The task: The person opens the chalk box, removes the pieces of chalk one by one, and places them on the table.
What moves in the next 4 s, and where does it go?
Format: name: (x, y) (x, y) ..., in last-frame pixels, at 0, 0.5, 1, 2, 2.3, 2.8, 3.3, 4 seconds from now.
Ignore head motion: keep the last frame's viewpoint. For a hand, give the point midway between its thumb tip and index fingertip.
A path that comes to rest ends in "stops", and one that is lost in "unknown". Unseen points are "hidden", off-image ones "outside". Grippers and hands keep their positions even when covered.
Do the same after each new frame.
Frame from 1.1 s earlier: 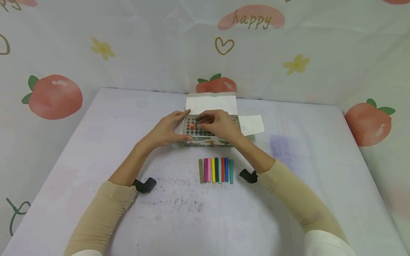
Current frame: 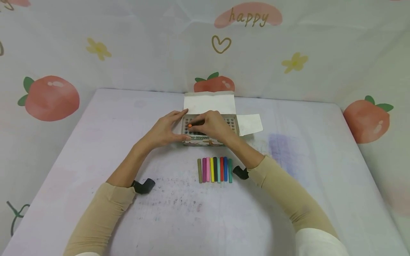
orange chalk stick: (190, 127) (191, 124) (190, 121) (215, 126) (219, 131) (231, 141) (236, 151) (235, 168)
right hand: (187, 128) (187, 121) (189, 116) (214, 119) (217, 122) (229, 131) (234, 140) (232, 157)

